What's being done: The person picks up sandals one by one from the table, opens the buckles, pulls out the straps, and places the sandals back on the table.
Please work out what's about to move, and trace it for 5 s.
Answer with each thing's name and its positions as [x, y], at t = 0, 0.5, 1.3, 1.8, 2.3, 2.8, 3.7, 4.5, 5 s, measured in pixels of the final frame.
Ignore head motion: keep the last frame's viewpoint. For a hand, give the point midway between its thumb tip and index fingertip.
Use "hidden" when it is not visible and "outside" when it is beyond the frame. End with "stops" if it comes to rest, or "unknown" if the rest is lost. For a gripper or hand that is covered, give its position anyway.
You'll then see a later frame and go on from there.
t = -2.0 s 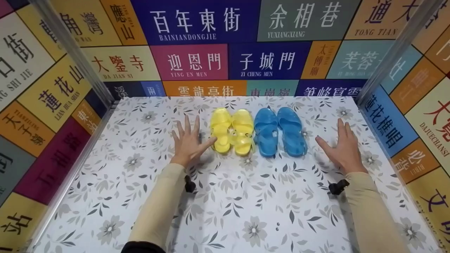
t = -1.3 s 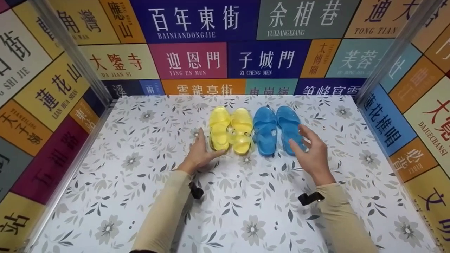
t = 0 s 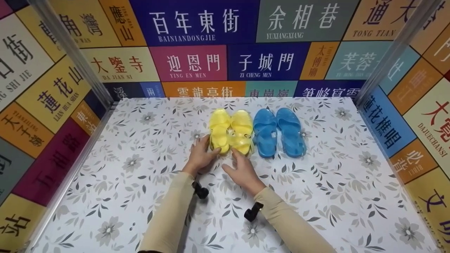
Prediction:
yellow sandal: [219, 131] [219, 131] [219, 132] [218, 134] [217, 137] [216, 143] [215, 156] stops
left hand: [220, 137] [220, 137] [219, 139] [217, 143] [217, 146] [215, 152] [212, 166] [208, 164] [207, 163]
right hand: [232, 152] [230, 149] [230, 148] [226, 152] [227, 152] [227, 155] [224, 172] [219, 151] [206, 164]

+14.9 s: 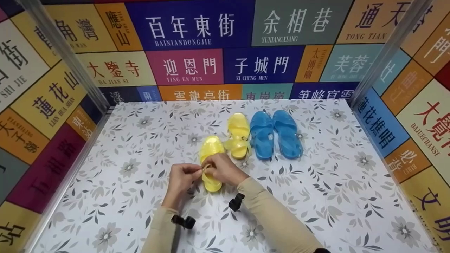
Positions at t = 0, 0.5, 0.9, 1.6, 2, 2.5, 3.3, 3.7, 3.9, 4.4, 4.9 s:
right hand: [209, 165] [209, 166] [209, 166] [209, 166] [209, 166] [209, 166] [209, 166] [207, 165] [206, 162] [204, 157] [206, 162]

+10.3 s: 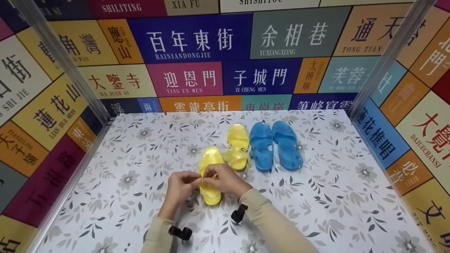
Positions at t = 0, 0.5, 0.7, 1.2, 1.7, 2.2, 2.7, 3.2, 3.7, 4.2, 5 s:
right hand: [207, 177] [205, 176] [206, 176] [210, 175] [206, 176] [209, 176] [206, 176] [208, 176] [207, 176] [210, 176] [213, 167]

